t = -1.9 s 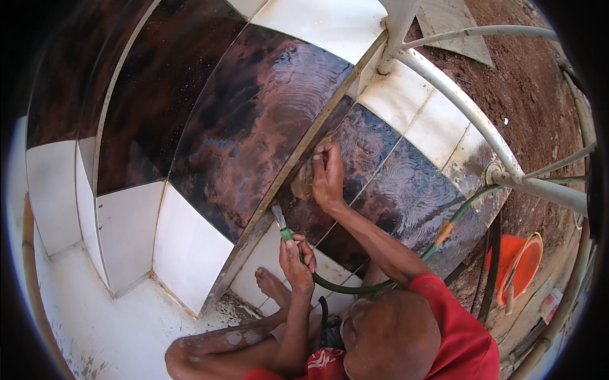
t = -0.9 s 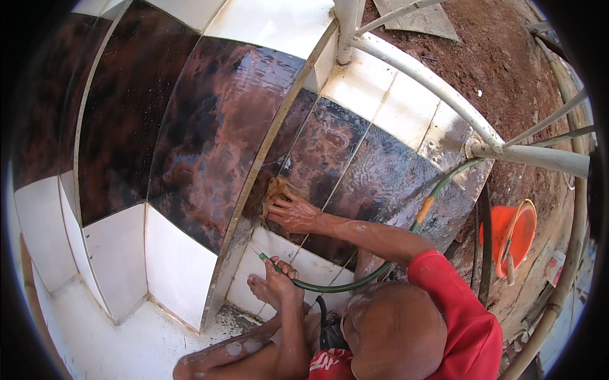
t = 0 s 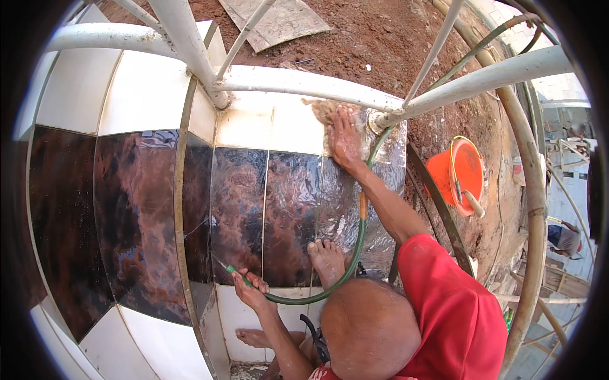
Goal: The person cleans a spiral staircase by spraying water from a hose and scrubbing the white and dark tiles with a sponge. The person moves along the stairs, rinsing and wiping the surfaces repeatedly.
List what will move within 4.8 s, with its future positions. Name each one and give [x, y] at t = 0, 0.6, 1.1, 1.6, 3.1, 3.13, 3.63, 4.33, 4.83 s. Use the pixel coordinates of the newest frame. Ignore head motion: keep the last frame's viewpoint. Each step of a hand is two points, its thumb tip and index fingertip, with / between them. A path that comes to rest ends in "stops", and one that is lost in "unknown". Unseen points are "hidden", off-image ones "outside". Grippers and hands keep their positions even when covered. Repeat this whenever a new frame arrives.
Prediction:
green garden hose: [239, 276] [271, 237] [287, 224] [292, 218] [298, 227] [298, 227] [284, 229] [245, 231] [231, 294]
brown cleaning rag: [330, 113] [375, 142] [400, 131] [388, 138] [389, 188] [392, 186] [379, 156] [254, 151] [188, 232]
left hand: [232, 273]/[244, 270] [270, 233]/[282, 237] [287, 222]/[299, 227] [292, 217]/[304, 223] [294, 229]/[306, 233] [297, 228]/[308, 233] [282, 230]/[294, 233] [244, 234]/[261, 232] [231, 299]/[245, 290]
right hand: [331, 134]/[333, 122] [366, 161]/[377, 147] [391, 138]/[394, 125] [380, 159]/[383, 143] [374, 204]/[384, 186] [383, 199]/[397, 183] [359, 171]/[369, 154] [261, 124]/[254, 124] [201, 257]/[194, 246]

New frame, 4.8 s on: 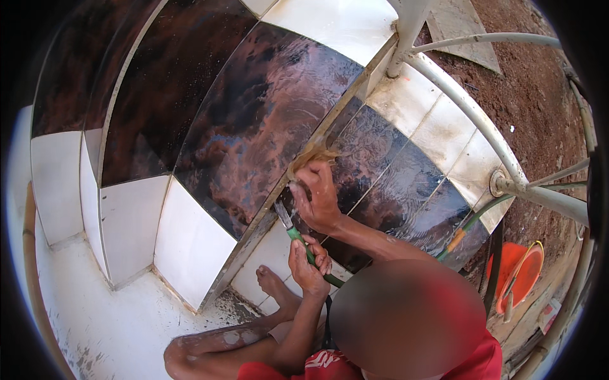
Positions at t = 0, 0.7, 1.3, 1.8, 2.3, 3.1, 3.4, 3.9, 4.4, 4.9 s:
green garden hose: [296, 237] [277, 271] [315, 210] [335, 224] [334, 215] [319, 240] [299, 261] [321, 216] [356, 198] [370, 195]
brown cleaning rag: [310, 160] [279, 226] [279, 231] [282, 231] [273, 254] [255, 266] [231, 290] [276, 230] [312, 188] [272, 253]
left hand: [293, 241]/[311, 242] [267, 273]/[285, 269] [310, 211]/[325, 211] [316, 234]/[297, 230] [257, 264]/[248, 270] [234, 278]/[241, 262] [214, 299]/[217, 284] [264, 231]/[269, 212] [287, 198]/[299, 180] [254, 256]/[256, 250]
right hand: [295, 188]/[298, 173] [276, 240]/[266, 241] [349, 224]/[341, 224] [344, 233]/[336, 217] [340, 217]/[334, 206] [328, 248]/[325, 232] [313, 273]/[297, 253] [337, 232]/[324, 208] [371, 226]/[363, 194] [380, 224]/[376, 189]

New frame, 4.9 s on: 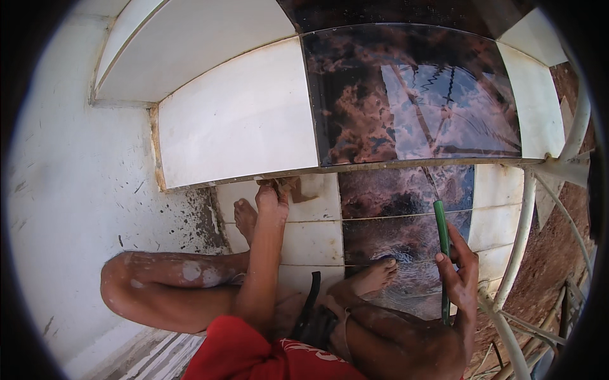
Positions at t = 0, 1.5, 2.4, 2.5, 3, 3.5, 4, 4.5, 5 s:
green garden hose: [442, 228] [443, 216] [450, 219] [451, 220] [458, 217] [454, 212] [331, 219] [328, 214] [359, 219]
brown cleaning rag: [284, 185] [300, 188] [409, 182] [374, 184] [391, 177] [278, 181] [221, 189] [291, 179] [260, 185]
left hand: [266, 175]/[271, 170] [280, 186]/[279, 178] [394, 178]/[381, 166] [357, 181]/[347, 171] [374, 169]/[360, 158] [268, 174]/[266, 171] [205, 184]/[208, 178] [270, 175]/[274, 167] [254, 177]/[249, 174]
right hand: [436, 256]/[446, 226] [434, 240]/[447, 213] [440, 244]/[456, 217] [440, 246]/[455, 219] [447, 240]/[463, 216] [441, 236]/[456, 212] [351, 242]/[339, 212] [342, 234]/[331, 205] [367, 247]/[367, 211]

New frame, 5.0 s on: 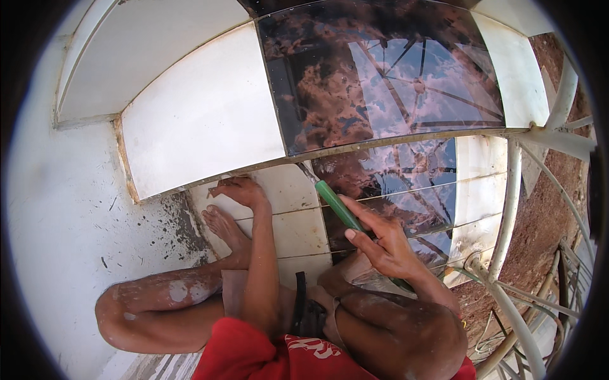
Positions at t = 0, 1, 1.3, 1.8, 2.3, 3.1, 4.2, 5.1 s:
green garden hose: [338, 206] [383, 218] [425, 230] [446, 189] [395, 209] [401, 195] [390, 207] [393, 209]
brown cleaning rag: [234, 180] [363, 171] [450, 225] [361, 159] [371, 177] [514, 189] [215, 53] [222, 60]
left hand: [227, 174]/[222, 171] [373, 175]/[375, 159] [443, 237]/[458, 236] [360, 157]/[368, 146] [380, 175]/[374, 166] [528, 190]/[516, 196] [240, 65]/[219, 43] [230, 58]/[195, 48]
right hand: [350, 235]/[346, 196] [379, 241]/[390, 210] [415, 251]/[433, 224] [432, 197]/[451, 187] [384, 223]/[402, 206] [384, 220]/[391, 209] [377, 222]/[392, 204] [380, 226]/[395, 209]

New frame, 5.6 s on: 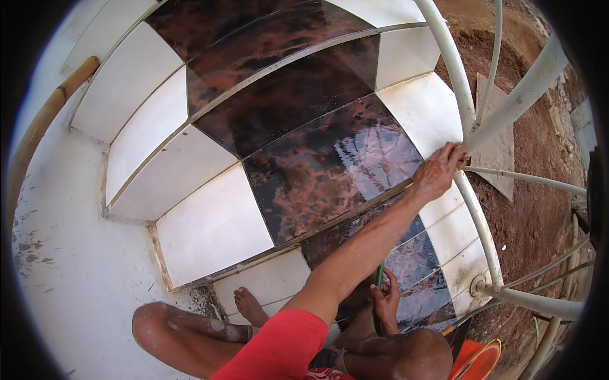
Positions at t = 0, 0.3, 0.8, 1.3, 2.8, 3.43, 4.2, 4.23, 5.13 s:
green garden hose: [380, 276] [382, 274] [381, 272] [381, 273] [386, 272] [437, 279] [441, 311] [444, 313] [422, 259]
brown cleaning rag: [458, 159] [340, 180] [363, 110] [439, 90] [321, 180] [444, 194] [388, 250] [388, 249] [399, 231]
left hand: [451, 163]/[460, 151] [338, 194]/[323, 174] [376, 124]/[369, 99] [462, 108]/[465, 93] [314, 190]/[334, 180] [444, 209]/[451, 200] [394, 248]/[398, 244] [392, 247]/[397, 244] [402, 242]/[414, 230]
right hand: [371, 287]/[382, 270] [372, 290]/[383, 272] [372, 287]/[384, 271] [372, 288]/[385, 272] [376, 286]/[389, 270] [425, 283]/[435, 280] [441, 309]/[444, 310] [444, 310]/[446, 311] [412, 265]/[424, 258]

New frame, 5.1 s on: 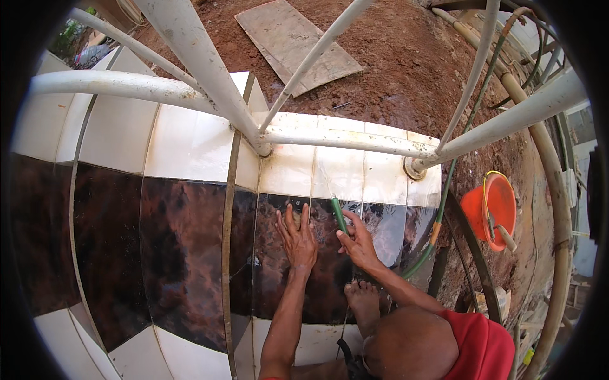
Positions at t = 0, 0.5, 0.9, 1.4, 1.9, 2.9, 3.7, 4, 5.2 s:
green garden hose: [340, 216] [358, 209] [347, 218] [380, 229] [384, 235] [394, 231] [357, 265] [347, 276] [355, 265]
brown cleaning rag: [296, 221] [314, 125] [285, 114] [418, 241] [414, 201] [352, 185] [319, 213] [292, 242] [295, 331]
left hand: [309, 224]/[306, 206] [326, 137]/[331, 124] [296, 118]/[294, 105] [413, 248]/[429, 238] [416, 208]/[426, 196] [359, 193]/[363, 175] [326, 222]/[333, 201] [298, 249]/[300, 228] [301, 341]/[311, 331]
right hand: [338, 232]/[342, 212] [354, 227]/[359, 207] [348, 237]/[351, 214] [379, 249]/[382, 225] [384, 256]/[387, 232] [390, 245]/[396, 228] [363, 278]/[360, 265] [357, 283]/[354, 270] [365, 270]/[360, 259]

